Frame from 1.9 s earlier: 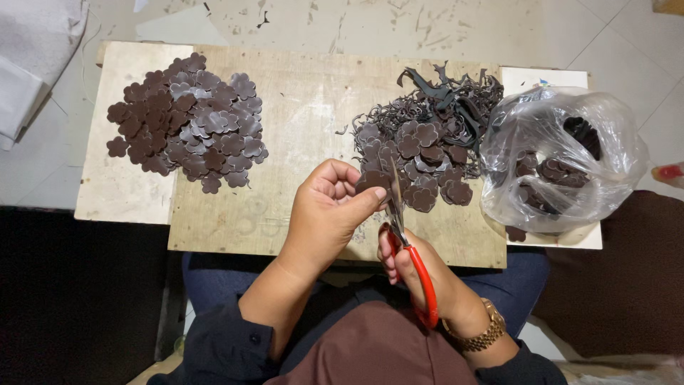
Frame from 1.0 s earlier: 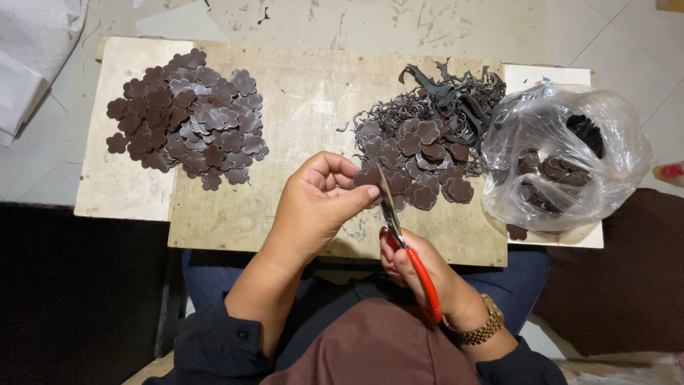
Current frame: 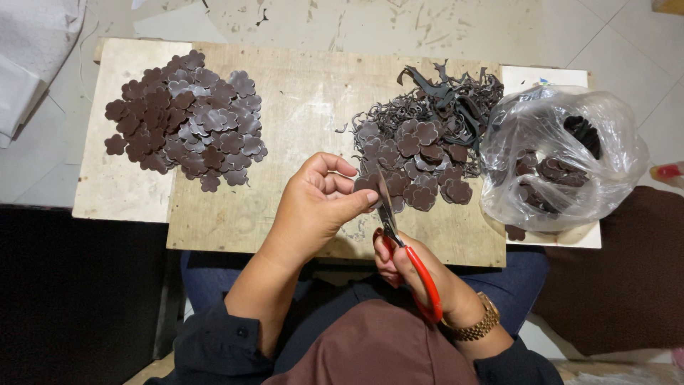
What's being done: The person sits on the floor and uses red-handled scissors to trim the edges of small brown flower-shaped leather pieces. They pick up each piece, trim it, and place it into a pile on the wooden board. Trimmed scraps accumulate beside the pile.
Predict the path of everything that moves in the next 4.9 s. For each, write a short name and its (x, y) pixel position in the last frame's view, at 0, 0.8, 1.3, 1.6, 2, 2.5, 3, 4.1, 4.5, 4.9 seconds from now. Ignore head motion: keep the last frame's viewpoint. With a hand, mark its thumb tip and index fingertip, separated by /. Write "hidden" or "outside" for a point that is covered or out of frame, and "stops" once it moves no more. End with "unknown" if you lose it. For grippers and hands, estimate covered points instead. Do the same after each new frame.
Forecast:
brown leather flower piece: (368, 187) (374, 194) (377, 196) (375, 196) (377, 193) (380, 200) (382, 201) (386, 203) (381, 202) (377, 203)
left hand: (369, 194)/(354, 173) (376, 203)/(364, 183) (377, 203)/(367, 193) (377, 202)/(369, 195) (377, 198)/(370, 192) (381, 204)/(377, 201) (382, 202)/(381, 202) (383, 205)/(378, 204) (378, 196)/(377, 197) (374, 197)/(374, 198)
right hand: (400, 249)/(388, 264) (401, 256)/(380, 259) (405, 259)/(375, 258) (403, 254)/(374, 249) (404, 257)/(373, 255) (409, 251)/(371, 232) (410, 257)/(369, 236) (402, 245)/(387, 256) stops

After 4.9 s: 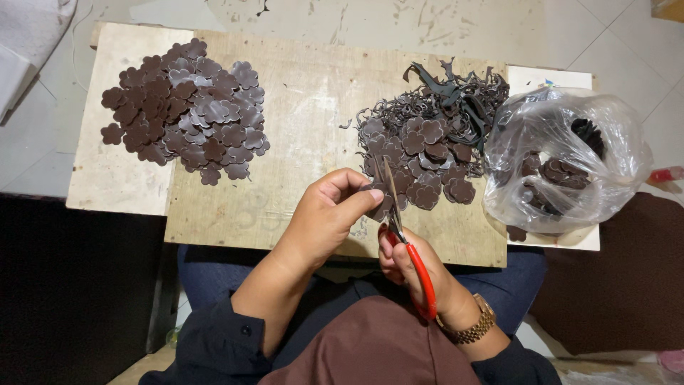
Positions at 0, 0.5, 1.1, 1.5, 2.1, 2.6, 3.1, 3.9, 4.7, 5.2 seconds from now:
brown leather flower piece: (377, 200) (367, 198) (360, 194) (357, 194) (360, 202) (359, 200) (355, 198) (356, 196) (361, 186) (364, 187)
left hand: (375, 194)/(375, 195) (369, 193)/(369, 196) (363, 190)/(362, 193) (359, 189)/(359, 191) (363, 197)/(360, 201) (364, 196)/(360, 200) (362, 194)/(359, 197) (364, 201)/(361, 203) (363, 195)/(361, 200) (366, 195)/(362, 199)

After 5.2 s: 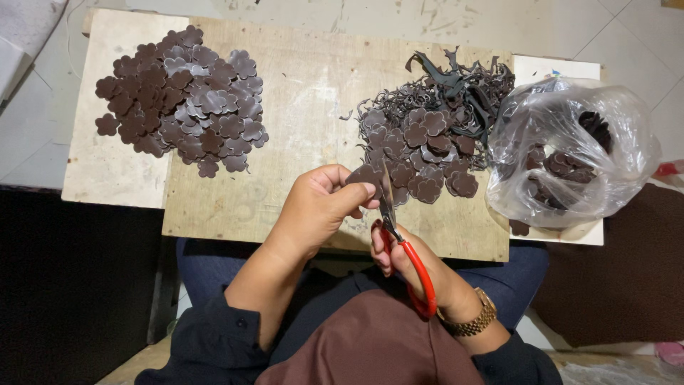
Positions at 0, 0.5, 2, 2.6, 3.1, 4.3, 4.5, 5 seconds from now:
brown leather flower piece: (366, 180) (364, 179) (364, 183) (369, 186) (371, 187) (377, 193) (382, 198) (383, 199)
left hand: (368, 188)/(364, 192) (367, 186)/(363, 190) (367, 191)/(362, 195) (372, 195)/(368, 200) (377, 195)/(374, 197) (378, 197)/(376, 200) (382, 200)/(378, 202) (382, 200)/(380, 205)
right hand: (396, 247)/(377, 253) (395, 241)/(383, 253) (395, 247)/(383, 256) (396, 246)/(379, 253) (395, 249)/(374, 250) (401, 246)/(370, 245) (403, 244)/(369, 244) (407, 247)/(369, 232)

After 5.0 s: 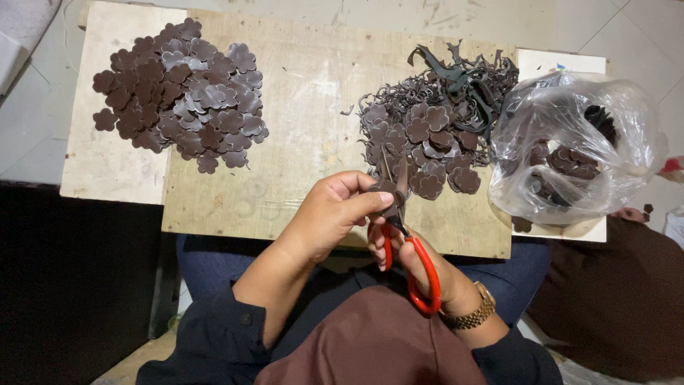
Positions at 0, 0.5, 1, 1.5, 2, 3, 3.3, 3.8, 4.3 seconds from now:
brown leather flower piece: (385, 196) (381, 195) (373, 190) (365, 189) (360, 185) (362, 186) (364, 187) (361, 186) (361, 180)
left hand: (384, 196)/(382, 201) (381, 196)/(378, 199) (375, 192)/(373, 193) (362, 179)/(366, 183) (367, 187)/(366, 182) (371, 189)/(368, 182) (373, 190)/(370, 184) (373, 191)/(369, 184) (368, 188)/(361, 166)
right hand: (410, 244)/(371, 229) (402, 240)/(379, 246) (400, 235)/(390, 250) (393, 241)/(373, 247) (391, 239)/(370, 241) (393, 235)/(381, 252) (394, 242)/(371, 246) (394, 237)/(383, 253) (393, 239)/(383, 253)

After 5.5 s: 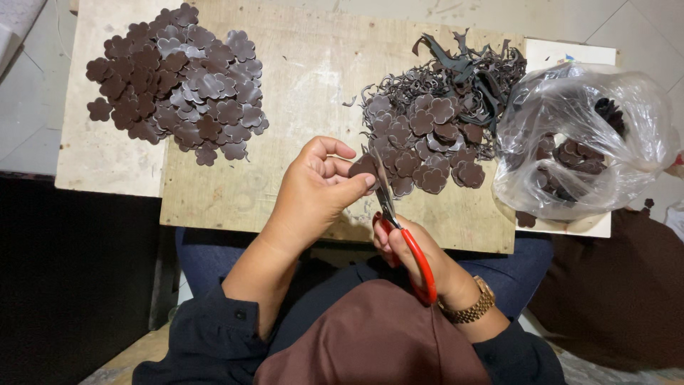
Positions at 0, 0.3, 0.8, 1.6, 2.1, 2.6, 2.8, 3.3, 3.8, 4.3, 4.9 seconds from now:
brown leather flower piece: (364, 170) (363, 170) (368, 173) (372, 178) (375, 179) (375, 179) (377, 181) (377, 179) (373, 180) (375, 181) (379, 183)
left hand: (367, 178)/(353, 155) (364, 178)/(351, 154) (367, 183)/(351, 158) (372, 187)/(357, 164) (377, 188)/(368, 173) (374, 186)/(367, 179) (380, 190)/(374, 184) (379, 186)/(378, 179) (371, 183)/(372, 180) (375, 184)/(371, 186) (380, 183)/(374, 188)
right hand: (393, 231)/(383, 247) (393, 232)/(384, 248) (392, 235)/(376, 244) (393, 239)/(374, 242) (396, 238)/(373, 240) (399, 237)/(368, 235) (402, 233)/(373, 224) (404, 233)/(372, 219) (399, 235)/(376, 243) (398, 232)/(370, 223) (394, 227)/(383, 239)

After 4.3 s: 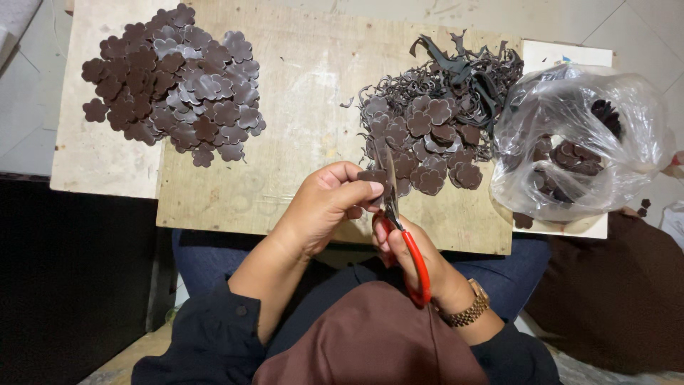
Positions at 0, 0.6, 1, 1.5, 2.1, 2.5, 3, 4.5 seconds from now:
brown leather flower piece: (373, 182) (377, 184) (372, 182) (367, 179) (360, 175) (356, 172) (358, 172) (368, 175)
left hand: (373, 185)/(369, 187) (378, 184)/(372, 189) (370, 179)/(368, 185) (365, 178)/(359, 181) (358, 173)/(355, 175) (355, 173)/(354, 171) (357, 172)/(358, 174) (368, 181)/(368, 182)
right hand: (396, 233)/(367, 224) (392, 228)/(381, 240) (393, 229)/(383, 244) (389, 228)/(383, 246) (383, 226)/(378, 246) (383, 227)/(377, 245) (379, 237)/(368, 237) (389, 233)/(377, 242)

